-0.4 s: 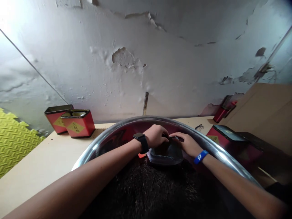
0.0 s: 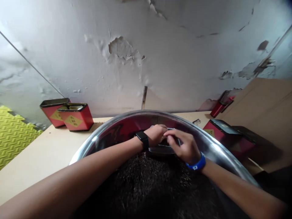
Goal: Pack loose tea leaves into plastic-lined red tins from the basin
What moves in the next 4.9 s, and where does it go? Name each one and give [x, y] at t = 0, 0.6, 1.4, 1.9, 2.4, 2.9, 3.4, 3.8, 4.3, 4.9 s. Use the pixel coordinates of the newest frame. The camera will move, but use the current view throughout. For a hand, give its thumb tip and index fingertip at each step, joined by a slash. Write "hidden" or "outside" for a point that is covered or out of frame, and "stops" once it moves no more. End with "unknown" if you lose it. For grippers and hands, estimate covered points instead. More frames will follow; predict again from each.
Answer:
plastic-lined red tin: [162, 149] [167, 144] [166, 144] [165, 145] [165, 144] [154, 144] [157, 145] [159, 145] stops
left hand: [169, 138]/[170, 138] [167, 140]/[168, 138] [167, 140]/[168, 140] [168, 142]/[169, 140] [168, 140]/[169, 139] [168, 135]/[165, 135] [165, 134]/[166, 136] [168, 134]/[168, 136] [168, 135]/[167, 135] [167, 132]/[166, 134]
right hand: [170, 137]/[164, 136] [156, 183]/[148, 172] [151, 179]/[141, 175] [150, 186]/[147, 186] [151, 176]/[149, 175] [157, 157]/[159, 156] [164, 142]/[165, 141] [167, 136]/[169, 135] [168, 136]/[167, 136] [169, 132]/[169, 133]

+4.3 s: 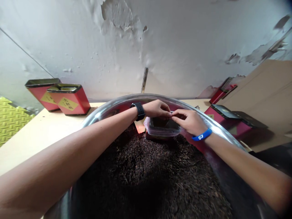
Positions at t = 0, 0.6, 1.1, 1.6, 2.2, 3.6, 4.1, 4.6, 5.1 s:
plastic-lined red tin: [162, 127] [162, 126] [163, 128] [161, 115] [163, 124] [165, 133] stops
left hand: [173, 116]/[171, 117] [171, 113]/[169, 116] [173, 118]/[167, 122] [187, 140]/[187, 143] outside/[224, 215] [170, 126]/[171, 127] [171, 129]/[176, 123] [172, 123]/[171, 124] [173, 123]/[171, 123]

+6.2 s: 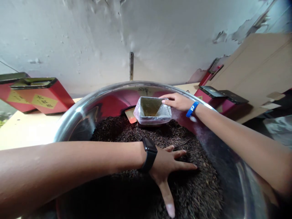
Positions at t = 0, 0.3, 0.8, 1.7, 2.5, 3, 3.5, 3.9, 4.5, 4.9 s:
plastic-lined red tin: [153, 111] [153, 112] [153, 111] [152, 112] [146, 113] [157, 117] stops
handful of tea leaves: hidden hidden hidden [187, 183] [170, 113] [163, 110] [163, 112] [162, 112] hidden hidden
left hand: outside/[198, 165] outside/[198, 171] [181, 215]/[193, 173] [182, 198]/[189, 177] [171, 119]/[176, 111] [160, 113]/[165, 106] [161, 113]/[164, 110] [160, 112]/[164, 109] [163, 113]/[161, 114] [166, 115]/[162, 112]

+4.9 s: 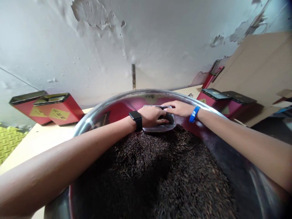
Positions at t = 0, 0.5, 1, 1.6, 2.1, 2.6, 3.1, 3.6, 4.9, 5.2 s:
plastic-lined red tin: [160, 124] [160, 125] [156, 116] [157, 120] stops
handful of tea leaves: hidden hidden hidden hidden hidden hidden hidden hidden [202, 216] [209, 199]
left hand: [168, 121]/[165, 118] [168, 119]/[165, 118] [191, 149]/[189, 147] [177, 156]/[171, 140] [185, 156]/[189, 149] [199, 150]/[196, 150] [181, 158]/[184, 161] [190, 197]/[183, 165] outside/[205, 211] [213, 216]/[220, 197]

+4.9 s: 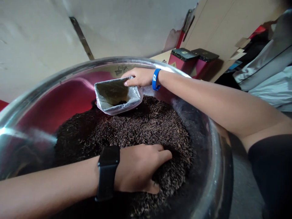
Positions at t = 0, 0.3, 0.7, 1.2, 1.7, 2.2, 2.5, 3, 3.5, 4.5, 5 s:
plastic-lined red tin: [118, 96] [118, 97] [118, 97] [119, 97] [116, 96] [116, 97] [117, 97] [119, 98] [118, 97] [116, 93] [127, 101]
handful of tea leaves: [163, 173] [164, 162] [151, 132] [147, 121] [142, 119] [139, 121] [137, 121] [140, 125] [145, 141] [140, 109] [121, 95]
left hand: [159, 194]/[166, 168] [165, 177]/[175, 156] [157, 149]/[168, 134] [166, 134]/[176, 104] [164, 140]/[181, 88] [151, 134]/[179, 94] [157, 129]/[180, 101] [166, 133]/[179, 120] [159, 153]/[160, 134] [148, 113]/[144, 101] [122, 95]/[127, 89]

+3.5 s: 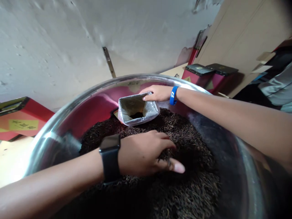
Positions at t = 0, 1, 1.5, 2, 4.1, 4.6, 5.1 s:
plastic-lined red tin: [137, 109] [136, 105] [145, 113] [145, 111] [139, 103] [145, 112] [138, 111]
handful of tea leaves: [166, 156] [161, 123] [141, 108] hidden hidden hidden hidden
handful of tea leaves: hidden hidden hidden hidden [174, 150] [142, 107] hidden
left hand: [184, 171]/[182, 150] [170, 128]/[164, 115] [143, 109]/[147, 102] unknown
right hand: [144, 100]/[139, 99] [145, 100]/[140, 100] [144, 100]/[138, 100] [144, 100]/[139, 101] [148, 95]/[147, 103] [141, 99]/[139, 101] [142, 99]/[135, 99]

